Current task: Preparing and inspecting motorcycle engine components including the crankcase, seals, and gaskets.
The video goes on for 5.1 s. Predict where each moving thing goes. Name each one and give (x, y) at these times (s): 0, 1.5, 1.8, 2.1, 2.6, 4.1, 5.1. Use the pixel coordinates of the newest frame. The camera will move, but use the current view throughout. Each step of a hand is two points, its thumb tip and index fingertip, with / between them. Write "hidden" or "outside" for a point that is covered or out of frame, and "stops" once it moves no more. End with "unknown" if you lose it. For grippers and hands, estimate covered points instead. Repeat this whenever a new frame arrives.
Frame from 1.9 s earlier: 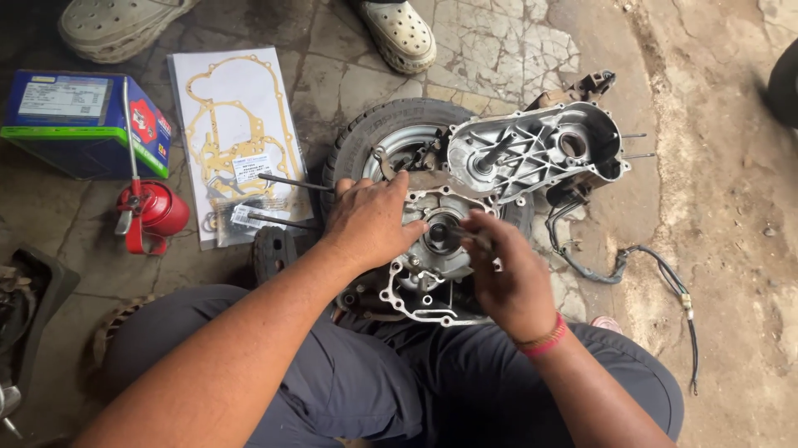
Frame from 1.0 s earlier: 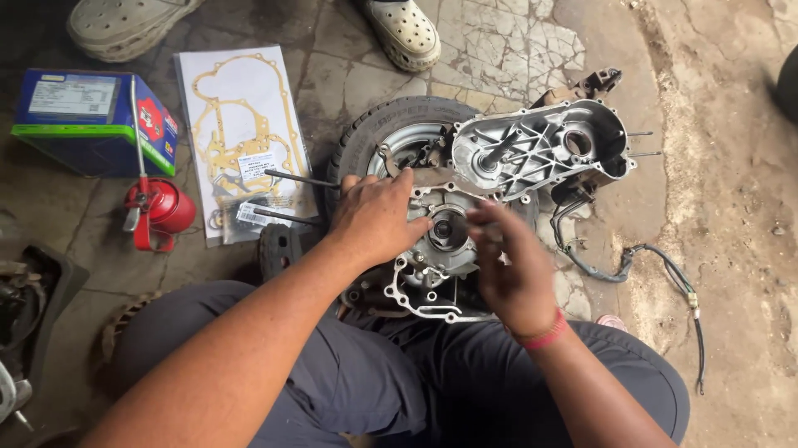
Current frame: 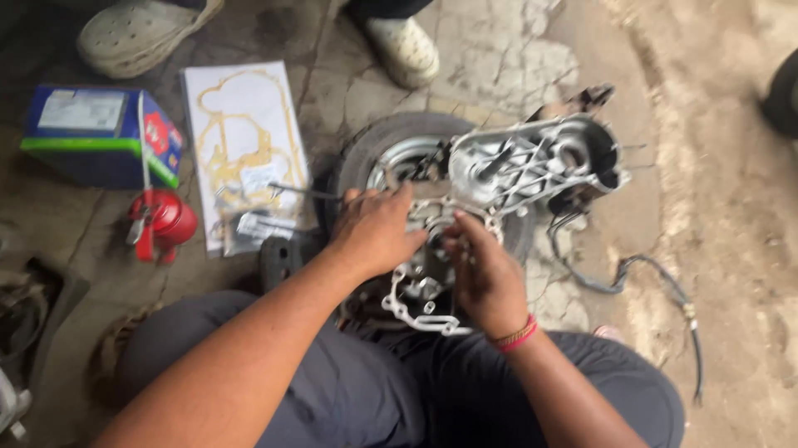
steel drift punch rod: (459, 243) (480, 244) (566, 255) (553, 263) (537, 299) (452, 254) hidden
left hand: (426, 237)/(409, 191) (422, 245)/(404, 194) (425, 252)/(431, 181) (437, 302)/(437, 240) (439, 309)/(428, 242) (441, 314)/(429, 249) (408, 278)/(413, 219)
right hand: (459, 248)/(466, 213) (482, 251)/(505, 213) (585, 252)/(622, 218) (577, 256)/(604, 230) (547, 262)/(554, 235) (459, 282)/(450, 216) outside

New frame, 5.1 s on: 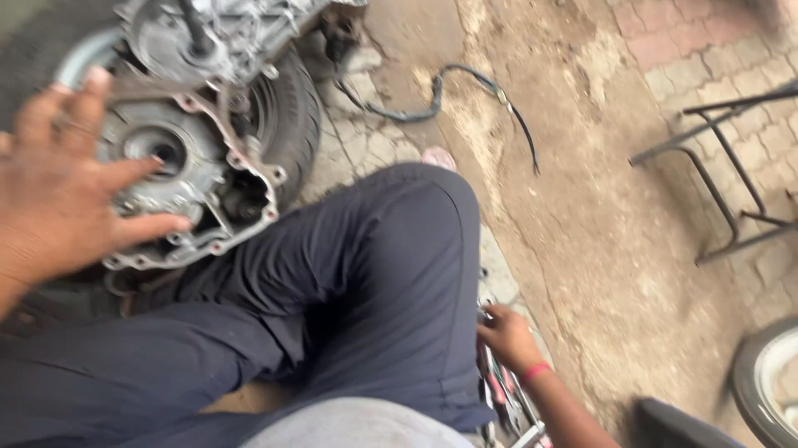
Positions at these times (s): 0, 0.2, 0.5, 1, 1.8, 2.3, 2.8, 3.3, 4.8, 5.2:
small green-handled screwdriver: hidden hidden hidden hidden (226, 187) (224, 191) (225, 190) (224, 187) (214, 174) (213, 165)
left hand: (178, 231)/(142, 161) (170, 226)/(140, 160) (178, 217)/(150, 164) (217, 241)/(193, 194) (201, 245)/(168, 206) (201, 245)/(163, 205) (202, 245)/(160, 206) (205, 244)/(157, 209) (202, 246)/(152, 185) (194, 244)/(155, 191)
right hand: (476, 324)/(483, 311) (470, 327)/(475, 316) (503, 377)/(501, 369) unknown

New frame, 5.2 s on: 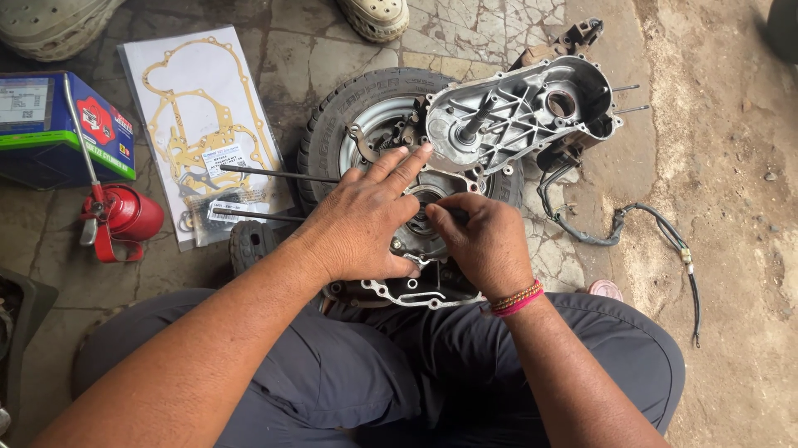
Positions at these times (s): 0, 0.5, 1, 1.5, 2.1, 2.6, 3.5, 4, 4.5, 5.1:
small green-handled screwdriver: (451, 214) (444, 220) (449, 222) (452, 221) (463, 213) (441, 210) (475, 217) (458, 230) stops
right hand: (431, 211)/(440, 208) (424, 217)/(435, 211) (432, 223)/(435, 213) (436, 217)/(436, 210) (445, 201)/(446, 202) (422, 201)/(425, 200) (453, 210)/(454, 202) (441, 231)/(450, 215) (437, 236)/(444, 219) (444, 236)/(445, 221)

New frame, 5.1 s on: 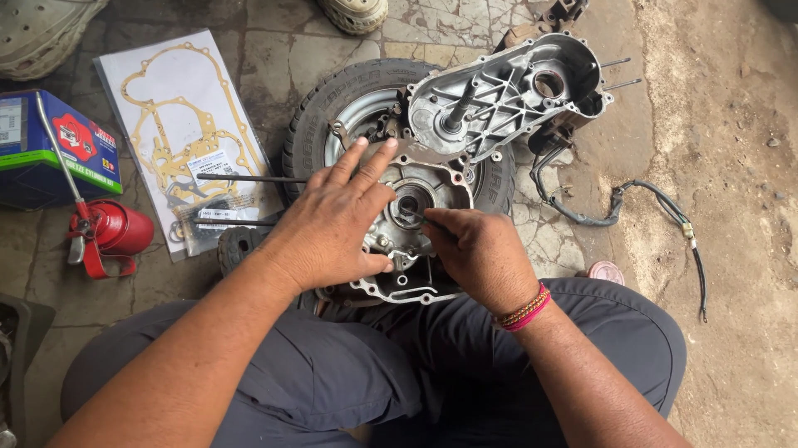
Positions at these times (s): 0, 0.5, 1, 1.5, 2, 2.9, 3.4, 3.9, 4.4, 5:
steel drift punch rod: hidden hidden hidden hidden hidden hidden hidden (691, 312) (451, 212) (439, 216)
small green-handled screwdriver: (435, 223) (444, 220) (428, 226) (766, 257) hidden hidden hidden hidden hidden hidden
left hand: (387, 268)/(389, 200) (387, 268)/(396, 193) (385, 264)/(396, 192) (369, 260)/(375, 186) (378, 256)/(381, 177) (377, 254)/(383, 173) (399, 269)/(415, 183) (387, 243)/(391, 154) (390, 262)/(388, 146) (392, 267)/(394, 148)
right hand: (427, 231)/(427, 215) (435, 231)/(437, 213) (422, 236)/(425, 219) (747, 274)/(738, 257) (606, 372)/(611, 368) (613, 436)/(616, 433) (513, 441)/(518, 425) (661, 368)/(746, 348) (464, 225)/(472, 189) (458, 221)/(460, 192)

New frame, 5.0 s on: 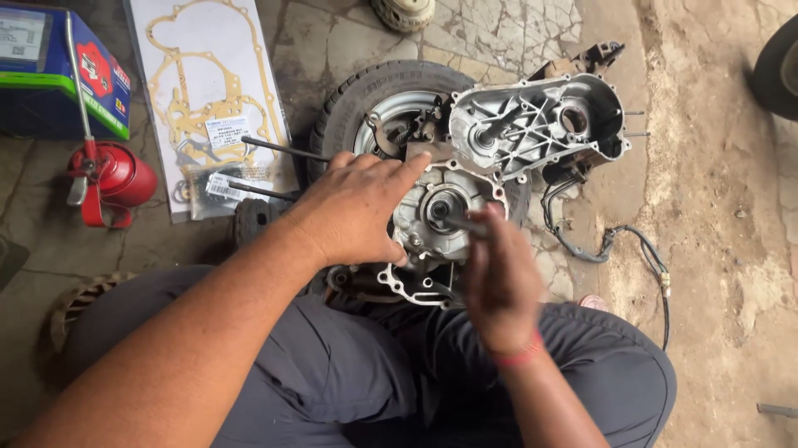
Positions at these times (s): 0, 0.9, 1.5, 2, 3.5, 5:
steel drift punch rod: (471, 227) (485, 221) (482, 214) (476, 208) (474, 225) (465, 217)
right hand: (487, 235)/(501, 206) (492, 236)/(524, 203) (490, 226)/(516, 188) (483, 218)/(504, 183) (485, 238)/(516, 203) (472, 223)/(492, 190)

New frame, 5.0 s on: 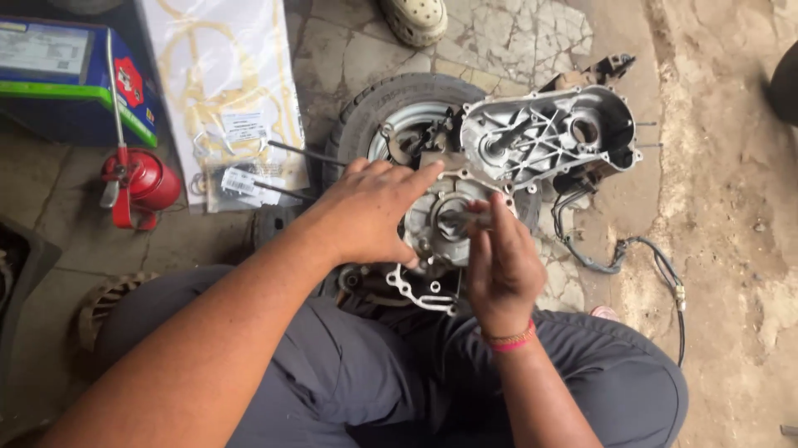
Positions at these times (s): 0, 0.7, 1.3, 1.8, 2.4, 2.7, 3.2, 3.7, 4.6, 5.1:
steel drift punch rod: (474, 219) (476, 229) (474, 230) (482, 224) (475, 216) (468, 219) (480, 226) (680, 323) hidden hidden
left hand: (411, 266)/(438, 160) (410, 267)/(436, 160) (411, 266)/(437, 159) (411, 267)/(438, 160) (411, 268)/(438, 161) (412, 263)/(436, 160) (413, 268)/(436, 159) (389, 264)/(420, 158) (394, 267)/(416, 156) (548, 428)/(533, 403)
right hand: (481, 225)/(500, 193) (488, 238)/(512, 211) (485, 241)/(500, 211) (497, 234)/(510, 204) (483, 223)/(499, 195) (470, 231)/(481, 200) (494, 237)/(509, 205) (696, 315)/(718, 304) (575, 367)/(582, 357) (631, 276)/(638, 264)

